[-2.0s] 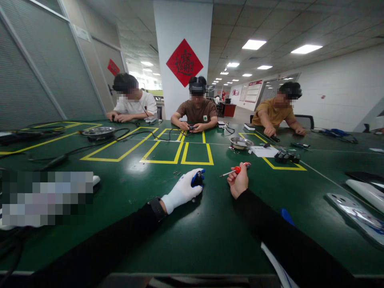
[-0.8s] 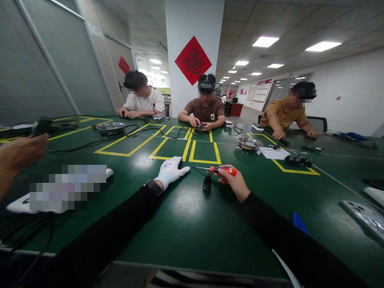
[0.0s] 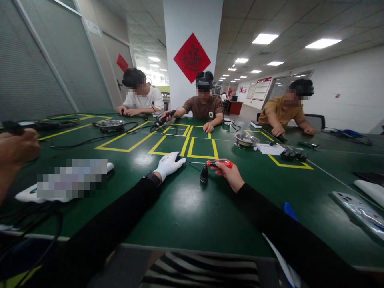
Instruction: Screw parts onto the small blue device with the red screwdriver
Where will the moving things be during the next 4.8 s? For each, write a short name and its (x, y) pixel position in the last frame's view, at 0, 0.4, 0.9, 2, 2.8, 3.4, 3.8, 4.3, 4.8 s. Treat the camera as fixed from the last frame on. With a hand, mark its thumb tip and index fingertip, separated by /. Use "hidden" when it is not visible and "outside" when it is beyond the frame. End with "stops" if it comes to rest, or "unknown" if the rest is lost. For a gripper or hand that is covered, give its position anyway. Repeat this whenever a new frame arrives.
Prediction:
red and black screwdriver: (215, 163) (214, 162) (216, 162) (221, 159) (214, 182) stops
left hand: (186, 160)/(180, 153) (187, 162)/(181, 153) (186, 161)/(181, 153) (186, 155)/(189, 155) (203, 175)/(204, 175) (203, 177)/(204, 179) (200, 164)/(198, 155) (208, 181)/(207, 159) (209, 183)/(209, 160)
right hand: (217, 163)/(215, 162) (214, 164)/(213, 162) (219, 161)/(216, 162) (223, 160)/(220, 156) (209, 176)/(203, 172) (207, 177)/(205, 178) (213, 168)/(212, 168) (209, 174)/(210, 174) (208, 178)/(208, 178)

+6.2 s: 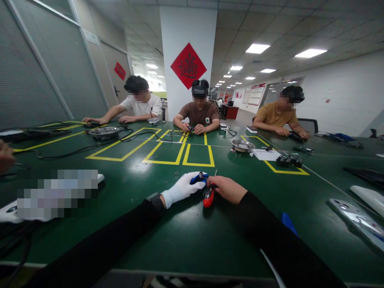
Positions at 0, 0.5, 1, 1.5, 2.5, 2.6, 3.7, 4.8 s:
red and black screwdriver: (209, 194) (234, 157) (222, 165) (219, 168) (226, 165) (224, 162) (229, 168) (229, 162)
left hand: (206, 182)/(208, 177) (207, 190)/(207, 167) (207, 189)/(209, 176) (207, 189)/(208, 180) (207, 186)/(205, 186) stops
right hand: (217, 187)/(208, 186) (228, 162)/(227, 158) (217, 172)/(217, 165) (215, 172)/(216, 165) (218, 168)/(222, 165) (218, 168)/(220, 163) (221, 168)/(224, 161) (220, 170)/(219, 167)

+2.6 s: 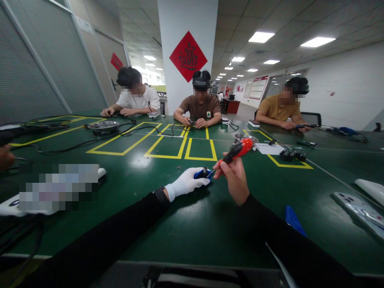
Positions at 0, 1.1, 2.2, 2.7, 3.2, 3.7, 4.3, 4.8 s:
red and black screwdriver: (232, 154) (237, 161) (236, 161) (235, 162) (234, 163) (233, 162) (227, 152) (228, 157)
right hand: (222, 162)/(224, 157) (225, 162)/(228, 155) (224, 164)/(222, 161) (223, 165)/(221, 163) (223, 165)/(221, 162) (223, 165)/(222, 162) (220, 162)/(219, 157) (218, 166)/(216, 155)

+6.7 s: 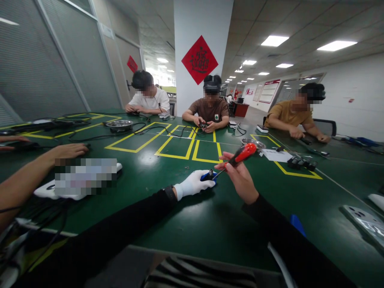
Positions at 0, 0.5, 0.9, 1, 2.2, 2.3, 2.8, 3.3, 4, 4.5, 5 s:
red and black screwdriver: (236, 158) (242, 161) (238, 163) (240, 164) (243, 165) (242, 166) (241, 168) (241, 166) (242, 165) (244, 165) (259, 164)
left hand: (216, 184)/(214, 183) (217, 184)/(215, 183) (217, 184)/(215, 183) (217, 184)/(215, 183) (217, 184)/(214, 185) (217, 184)/(214, 185) (217, 184)/(214, 185) (217, 183)/(215, 184) (218, 184)/(214, 185) (218, 184)/(214, 185) (215, 187)/(216, 174)
right hand: (228, 166)/(227, 158) (228, 166)/(230, 163) (225, 168)/(227, 164) (225, 168)/(227, 164) (226, 169)/(230, 165) (227, 168)/(229, 161) (225, 171)/(227, 164) (227, 169)/(230, 162) (230, 171)/(231, 160) (232, 167)/(233, 160) (260, 161)/(247, 163)

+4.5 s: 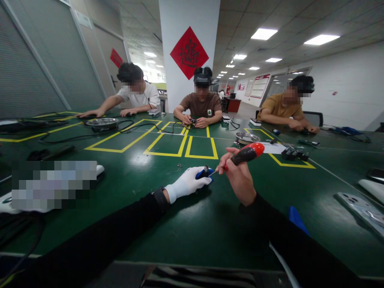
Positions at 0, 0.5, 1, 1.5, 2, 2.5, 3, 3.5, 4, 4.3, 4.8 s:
red and black screwdriver: (240, 157) (257, 155) (237, 161) (218, 165) (210, 167) (212, 167) (210, 167) (215, 164) (216, 164) (217, 164) (220, 163)
small black connector device: (205, 172) (204, 174) (202, 180) stops
left hand: (213, 179)/(209, 180) (210, 183)/(211, 168) (193, 167)/(194, 149) (182, 161)/(178, 152) (182, 162)/(178, 153) (181, 160)/(178, 154) (182, 161)/(178, 153) (179, 157)/(179, 153) (185, 170)/(186, 162) (184, 169)/(186, 167) (183, 164)/(185, 162)
right hand: (227, 160)/(228, 152) (258, 152)/(243, 155) (231, 157)/(233, 158) (221, 162)/(220, 164) (213, 167)/(213, 164) (214, 166)/(214, 165) (213, 167)/(213, 164) (220, 163)/(219, 163) (221, 162)/(219, 163) (222, 162)/(221, 162) (224, 160)/(223, 161)

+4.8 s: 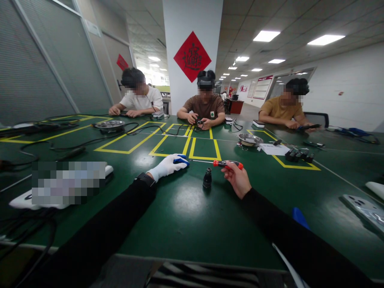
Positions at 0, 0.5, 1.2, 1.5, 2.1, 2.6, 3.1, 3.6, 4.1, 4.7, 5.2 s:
red and black screwdriver: (223, 164) (223, 164) (224, 163) (223, 164) (224, 163) (222, 170) (218, 173) stops
left hand: (188, 165)/(189, 164) (186, 162)/(187, 161) (189, 167)/(188, 159) (183, 157)/(185, 157) (188, 157)/(189, 160) (190, 155)/(192, 160) (205, 170)/(209, 168) (209, 178)/(211, 178) (210, 176)/(210, 162) (211, 184)/(209, 161) (210, 184)/(211, 163)
right hand: (227, 162)/(226, 163) (228, 162)/(227, 163) (228, 162)/(227, 163) (228, 162)/(227, 163) (229, 160)/(226, 161) (220, 178)/(218, 170) (217, 171)/(212, 168) (213, 179)/(211, 179) (220, 167)/(219, 167) (214, 177)/(214, 177) (213, 179)/(212, 180)

